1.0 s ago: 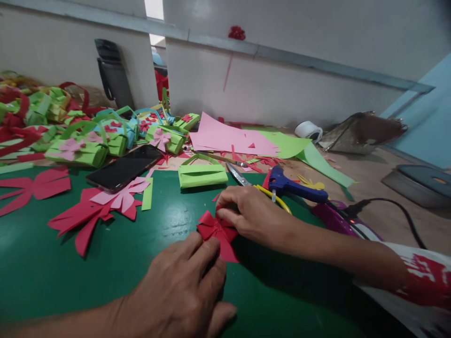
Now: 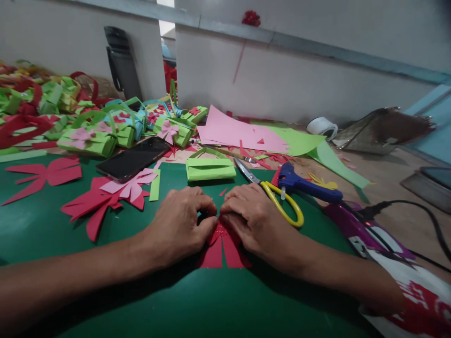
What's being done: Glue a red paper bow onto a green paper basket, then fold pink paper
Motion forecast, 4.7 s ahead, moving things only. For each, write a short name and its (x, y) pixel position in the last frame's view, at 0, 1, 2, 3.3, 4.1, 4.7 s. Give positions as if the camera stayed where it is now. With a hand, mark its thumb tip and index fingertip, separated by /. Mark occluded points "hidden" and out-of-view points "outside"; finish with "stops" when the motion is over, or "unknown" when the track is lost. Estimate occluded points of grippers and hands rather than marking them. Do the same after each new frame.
left hand: (212, 215)/(214, 223) (210, 217)/(215, 222) (210, 219)/(214, 224) (210, 220)/(215, 223) (213, 217)/(220, 218) (197, 248)/(210, 261)
right hand: (224, 213)/(223, 220) (227, 218)/(222, 228) (231, 234)/(224, 239) (224, 243)/(223, 244) (232, 244)/(226, 241) (250, 233)/(225, 242)

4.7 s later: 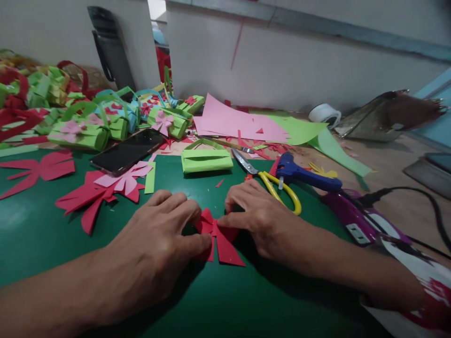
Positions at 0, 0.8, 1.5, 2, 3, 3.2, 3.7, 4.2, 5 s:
red paper bow: (216, 235) (220, 234) (217, 235) (220, 235) (210, 215) (211, 214) (230, 214) (235, 218) (231, 204)
left hand: (192, 238)/(206, 250) (221, 270)/(210, 257) (222, 270)/(211, 255) (219, 265)/(210, 258) (222, 218)/(213, 213) (217, 219)/(208, 217) (241, 222)/(231, 221) (257, 221)/(234, 223) (241, 206)/(236, 203)
right hand: (247, 223)/(222, 232) (245, 214)/(226, 225) (227, 236)/(220, 236) (237, 229)/(214, 226) (242, 219)/(214, 203) (247, 215)/(213, 203) (235, 203)/(227, 164) (239, 204)/(228, 166) (237, 194)/(232, 161)

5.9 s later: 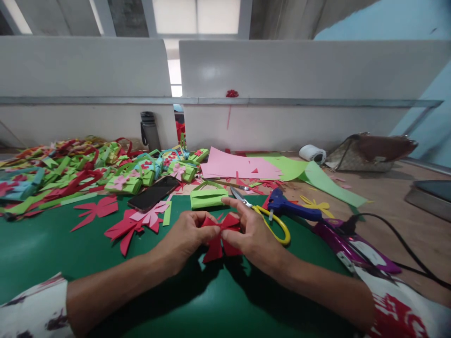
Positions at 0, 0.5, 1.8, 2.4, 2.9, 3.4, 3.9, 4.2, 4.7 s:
red paper bow: (221, 234) (228, 224) (209, 218) (206, 215) (203, 212) (229, 256) stops
left hand: (227, 230)/(217, 232) (219, 217)/(217, 223) (217, 216)/(211, 214) (212, 212)/(206, 213) (208, 208)/(200, 213) (218, 233)/(211, 219) (199, 199)/(199, 201) (198, 198)/(197, 198) (185, 183)/(191, 193)
right hand: (222, 231)/(219, 200) (228, 221)/(228, 194) (234, 200)/(240, 213) (230, 206)/(244, 228) (226, 226)/(240, 251) (238, 197)/(233, 185) (224, 192)/(225, 188) (225, 195)/(225, 183) (231, 196)/(230, 175)

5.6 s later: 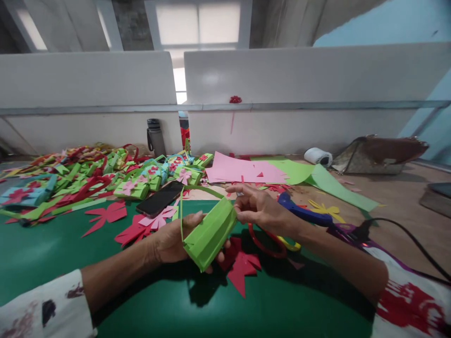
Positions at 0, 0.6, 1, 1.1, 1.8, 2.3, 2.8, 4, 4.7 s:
green paper basket: (210, 234) (217, 246) (216, 243) (216, 242) (226, 240) (232, 235) (227, 226) (220, 232) (221, 235)
left hand: (204, 213)/(228, 227) (211, 237)/(234, 236) (218, 243)/(230, 234) (220, 242)/(229, 227) (241, 258)/(234, 237) (228, 254)/(232, 229) (213, 236)/(222, 209) (222, 249)/(228, 215) (222, 247)/(226, 230)
right hand: (238, 219)/(224, 194) (235, 223)/(220, 199) (233, 212)/(226, 192) (229, 211)/(228, 191) (220, 221)/(230, 186) (225, 227)/(233, 181) (228, 234)/(240, 189) (233, 235)/(227, 213) (230, 236)/(220, 223)

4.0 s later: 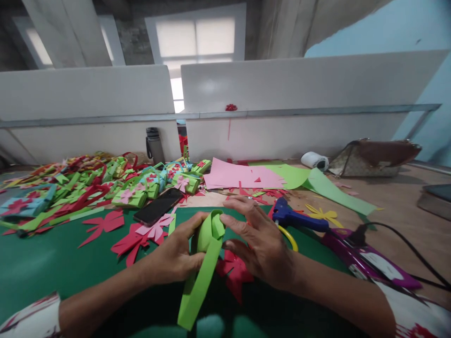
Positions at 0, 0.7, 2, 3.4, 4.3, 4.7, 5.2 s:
green paper basket: (209, 240) (210, 244) (191, 268) (200, 252) (220, 216) (219, 220) (217, 218)
left hand: (216, 257)/(222, 222) (216, 255)/(220, 238) (213, 275)/(228, 269) (205, 225)/(216, 232) (199, 229)/(216, 210) (200, 230)/(218, 212) (199, 217)/(203, 235)
right hand: (226, 243)/(219, 220) (224, 244)/(213, 230) (220, 260)/(213, 249) (227, 237)/(229, 244) (223, 219)/(219, 208) stops

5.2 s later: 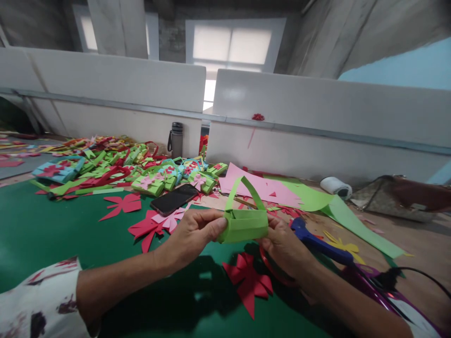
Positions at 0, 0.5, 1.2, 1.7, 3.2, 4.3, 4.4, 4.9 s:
left hand: (234, 221)/(229, 239) (225, 209)/(218, 235) (229, 220)/(225, 229) (226, 218)/(219, 229) (222, 236)/(225, 196) (225, 233)/(235, 212) (226, 233)/(233, 211) (226, 238)/(238, 219)
right hand: (247, 229)/(240, 215) (249, 224)/(244, 214) (251, 223)/(244, 213) (252, 222)/(244, 209) (256, 220)/(254, 225) (255, 222)/(260, 234) (255, 222)/(259, 234) (255, 221)/(262, 236)

